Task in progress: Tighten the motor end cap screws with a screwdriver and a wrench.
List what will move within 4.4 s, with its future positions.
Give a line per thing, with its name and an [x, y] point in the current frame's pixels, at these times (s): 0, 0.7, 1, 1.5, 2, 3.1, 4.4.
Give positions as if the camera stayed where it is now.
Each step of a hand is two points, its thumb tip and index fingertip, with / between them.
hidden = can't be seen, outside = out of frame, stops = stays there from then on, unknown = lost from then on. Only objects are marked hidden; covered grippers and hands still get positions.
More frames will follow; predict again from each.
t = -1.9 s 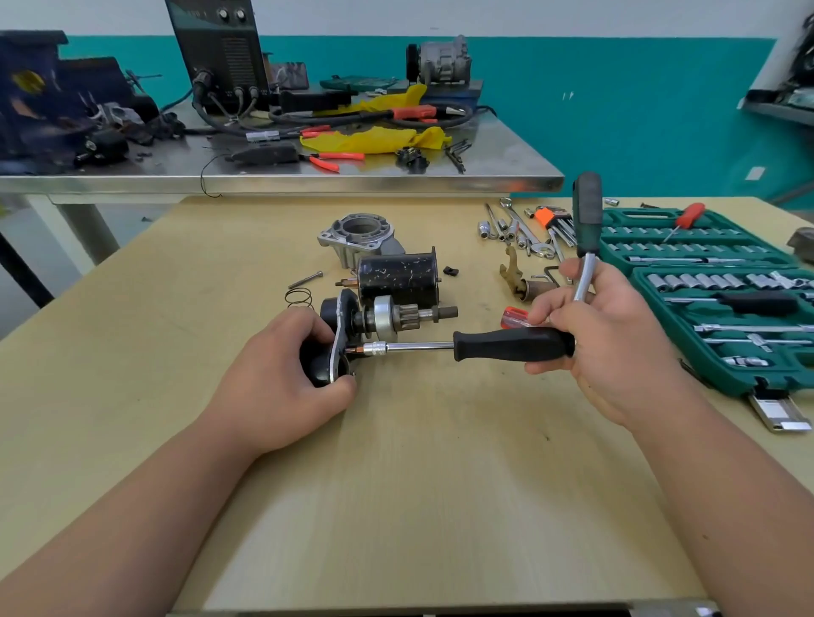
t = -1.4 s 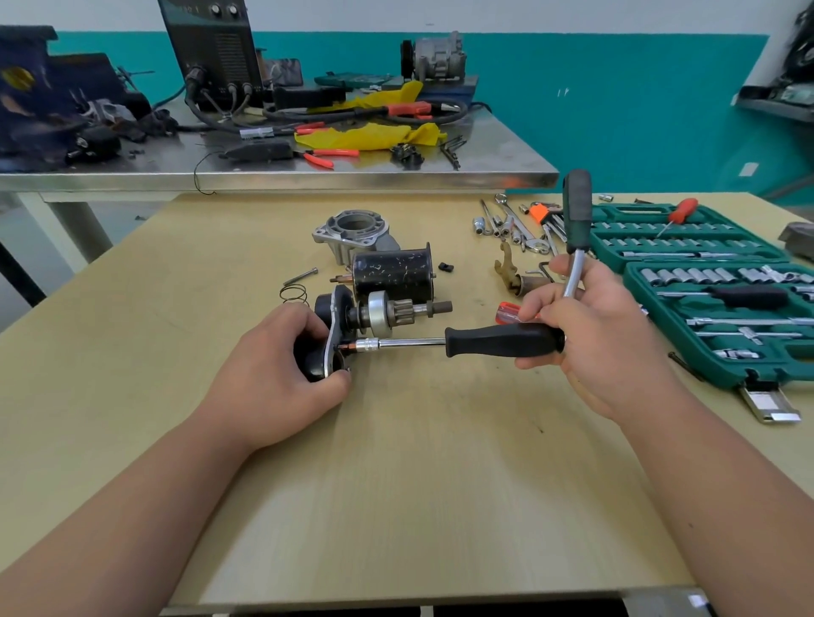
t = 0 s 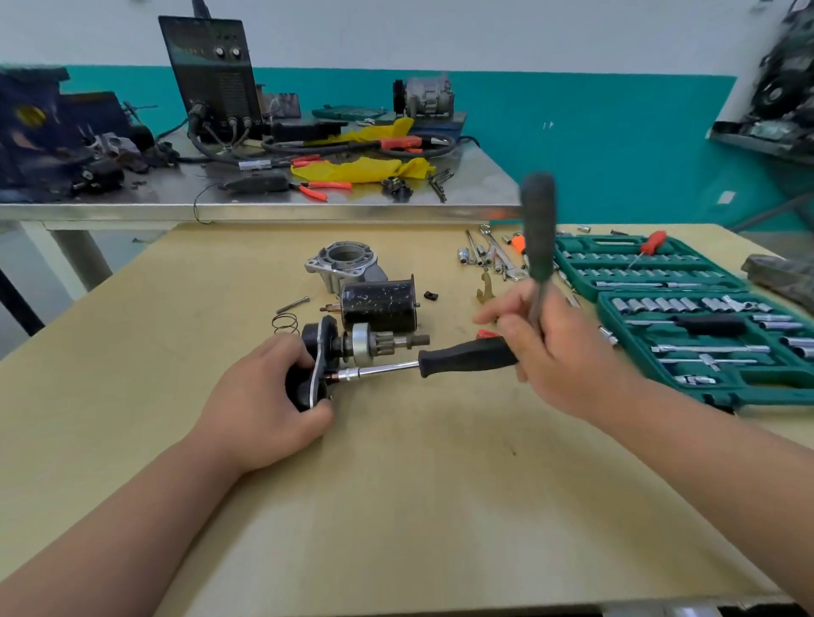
starter motor assembly with black cap, plate and pinion: [323, 354] [318, 348] [318, 346] [304, 348] [310, 356] [326, 349] [326, 343]
black-handled socket screwdriver: [452, 359] [440, 340] [440, 378] [455, 373] [436, 389] [458, 389] [460, 368]
green-handled ratchet wrench: [539, 267] [558, 320] [505, 324] [532, 334] [495, 318] [492, 326] [570, 318]
left hand: [327, 406]/[309, 380] [321, 404]/[307, 371] [324, 401]/[313, 353] [447, 370]/[433, 365] [432, 389]/[428, 361] [342, 389]/[308, 310] [318, 381]/[314, 322]
right hand: [490, 307]/[490, 311] [481, 320]/[479, 316] [484, 341]/[483, 382] [466, 360]/[449, 350] [464, 366]/[461, 371] [329, 361]/[352, 396] [500, 395]/[505, 390]

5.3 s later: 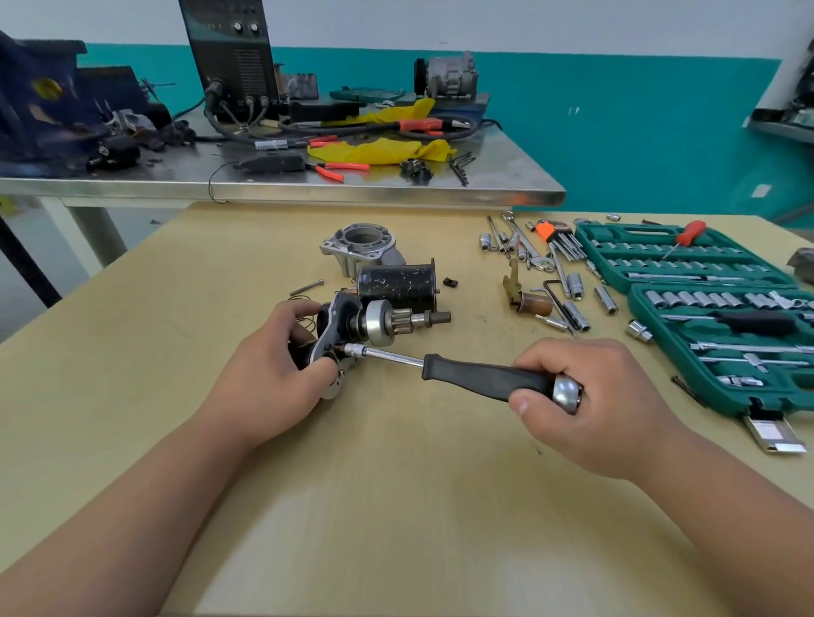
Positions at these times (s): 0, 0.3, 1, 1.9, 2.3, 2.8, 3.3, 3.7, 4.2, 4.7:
starter motor assembly with black cap, plate and pinion: [336, 328] [336, 329] [334, 330] [332, 327] [332, 328] [341, 328] [356, 309] stops
black-handled socket screwdriver: [460, 374] [455, 378] [459, 364] [455, 349] [458, 367] [461, 376] [458, 367] stops
green-handled ratchet wrench: [567, 389] [561, 393] [565, 368] [556, 340] [552, 380] [565, 317] [551, 304] [541, 316] [545, 329] [542, 324]
left hand: [329, 362]/[335, 316] [329, 363]/[335, 316] [330, 362]/[333, 317] [331, 364]/[329, 314] [333, 367]/[328, 313] [367, 367]/[350, 297] [368, 346]/[362, 348] [371, 349]/[368, 341] [373, 357]/[367, 344] [378, 346]/[367, 346]
right hand: [515, 400]/[513, 403] [511, 404]/[510, 407] [521, 374]/[515, 387] [503, 339]/[509, 370] [479, 395]/[482, 360] [497, 407]/[478, 365] [476, 380]/[460, 345] [455, 368]/[451, 357] [448, 372]/[449, 370] [449, 375]/[449, 366]

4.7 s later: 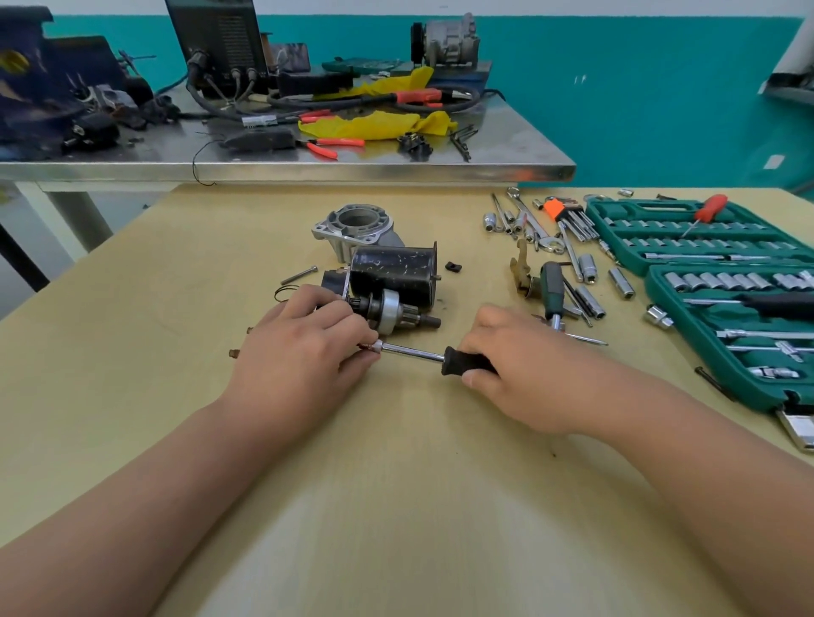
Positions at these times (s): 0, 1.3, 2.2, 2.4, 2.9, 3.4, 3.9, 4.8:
starter motor assembly with black cap, plate and pinion: [356, 303] [350, 311] [328, 314] [324, 314] [322, 317] [327, 318] [330, 323] [311, 323]
black-handled socket screwdriver: [457, 361] [434, 367] [449, 361] stops
left hand: [375, 342]/[363, 341] [339, 355]/[346, 324] [333, 353]/[322, 289] [331, 351]/[297, 305] [322, 353]/[302, 317] [331, 357]/[306, 320] [334, 367]/[308, 319] [320, 369]/[306, 317]
right hand: [453, 370]/[452, 359] [439, 355]/[441, 366] [328, 322]/[337, 362] [326, 324]/[339, 363] [324, 331]/[332, 367] [333, 325]/[335, 363] [330, 338]/[331, 376] [304, 343]/[319, 351]

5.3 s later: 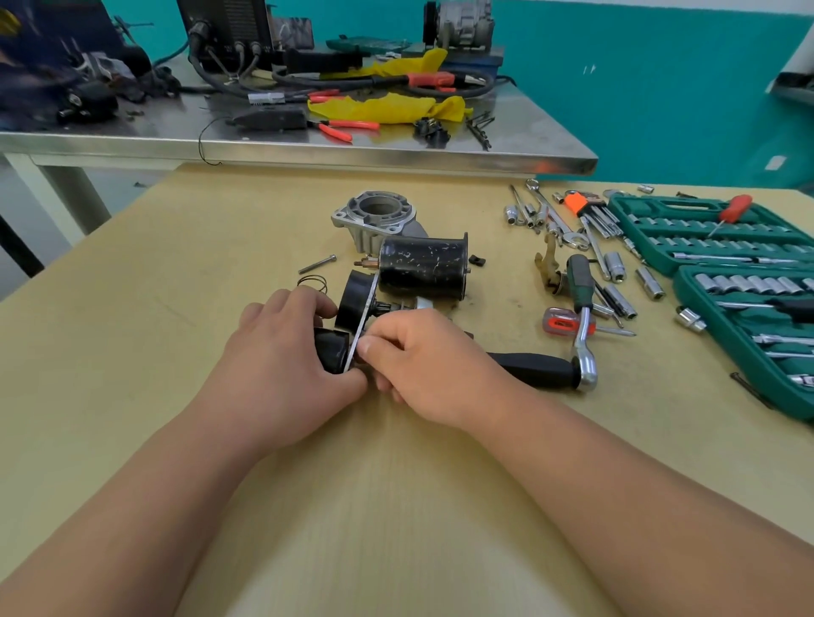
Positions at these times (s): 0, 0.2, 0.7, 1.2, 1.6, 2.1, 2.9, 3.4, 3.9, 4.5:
left hand: [360, 365]/[338, 307] [360, 366]/[336, 304] [358, 366]/[336, 299] [361, 377]/[341, 326] [325, 384]/[333, 320] [374, 369]/[356, 328] [384, 368]/[362, 331] [386, 374]/[361, 332] [384, 379]/[357, 333] [349, 383]/[361, 338]
right hand: [357, 335]/[371, 371] [356, 351]/[369, 359] [357, 339]/[359, 353] [358, 341]/[353, 355] [361, 339]/[355, 355] [366, 334]/[356, 349] [389, 354]/[387, 365] [388, 361]/[401, 390] [389, 368]/[389, 415] [391, 377]/[351, 379]

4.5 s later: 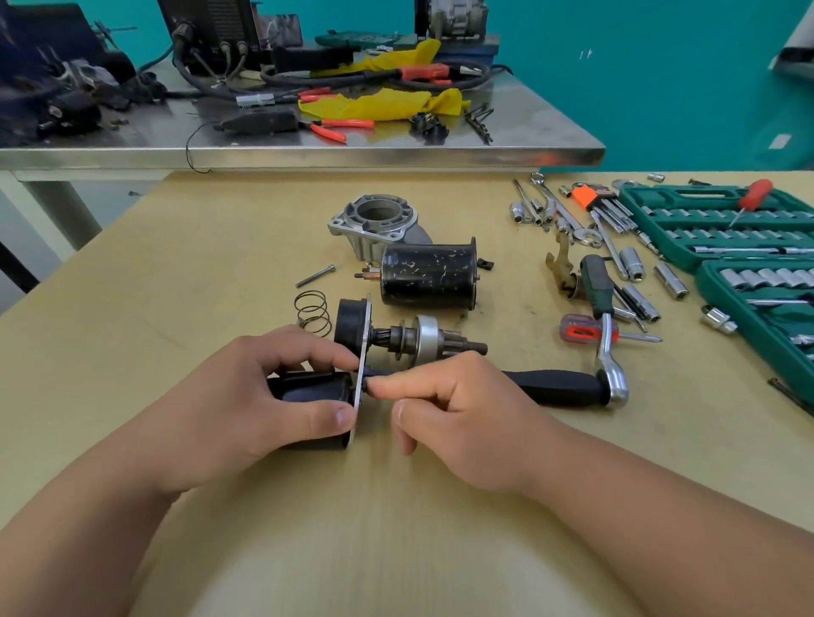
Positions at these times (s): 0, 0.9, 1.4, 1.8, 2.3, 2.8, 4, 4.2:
left hand: [356, 420]/[366, 363] [371, 423]/[370, 369] [369, 426]/[369, 366] [337, 441]/[333, 365] [340, 433]/[338, 367] [338, 440]/[342, 369] [338, 445]/[333, 372] [329, 442]/[333, 371]
right hand: [401, 404]/[358, 407] [383, 387]/[384, 434] [379, 387]/[387, 435] [336, 426]/[356, 393] [338, 408]/[351, 393] [346, 407]/[350, 412] [348, 405]/[346, 392] [347, 408]/[349, 408]

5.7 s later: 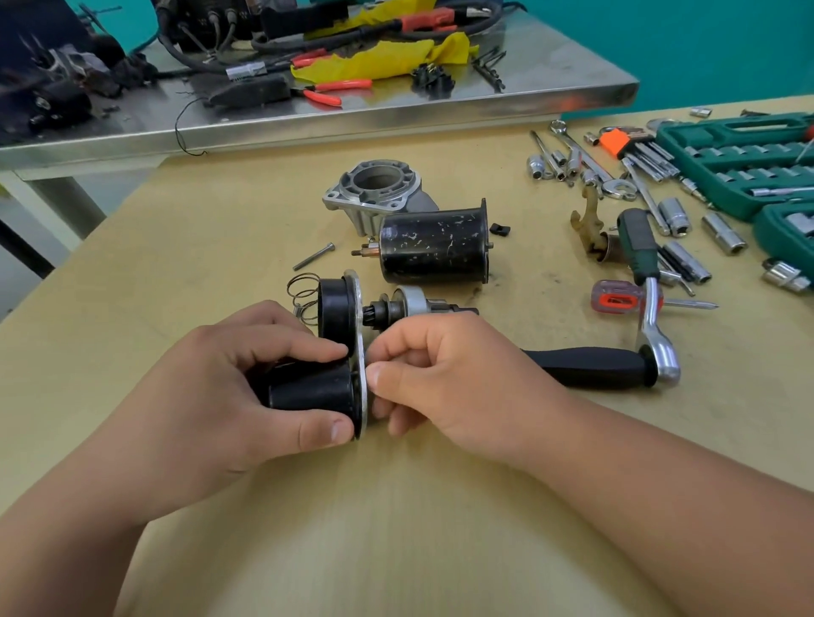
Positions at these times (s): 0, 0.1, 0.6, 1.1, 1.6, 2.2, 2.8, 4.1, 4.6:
starter motor assembly with black cap, plate and pinion: [354, 347] [355, 346] [344, 344] [348, 349] [356, 353] [355, 354] [350, 361] [339, 355] [332, 356]
left hand: [345, 447]/[349, 358] [349, 445]/[353, 358] [355, 435]/[333, 361] [351, 444]/[329, 359] [358, 466]/[338, 368] [370, 464]/[338, 365] [345, 478]/[333, 373] [357, 426]/[317, 384] [367, 419]/[322, 388]
right hand: [365, 372]/[359, 381] [365, 372]/[357, 375] [361, 369]/[349, 364] [359, 372]/[354, 381] [363, 374]/[359, 385] [364, 373]/[359, 387] [356, 377]/[354, 395] [342, 373]/[360, 392] [337, 367]/[358, 384]

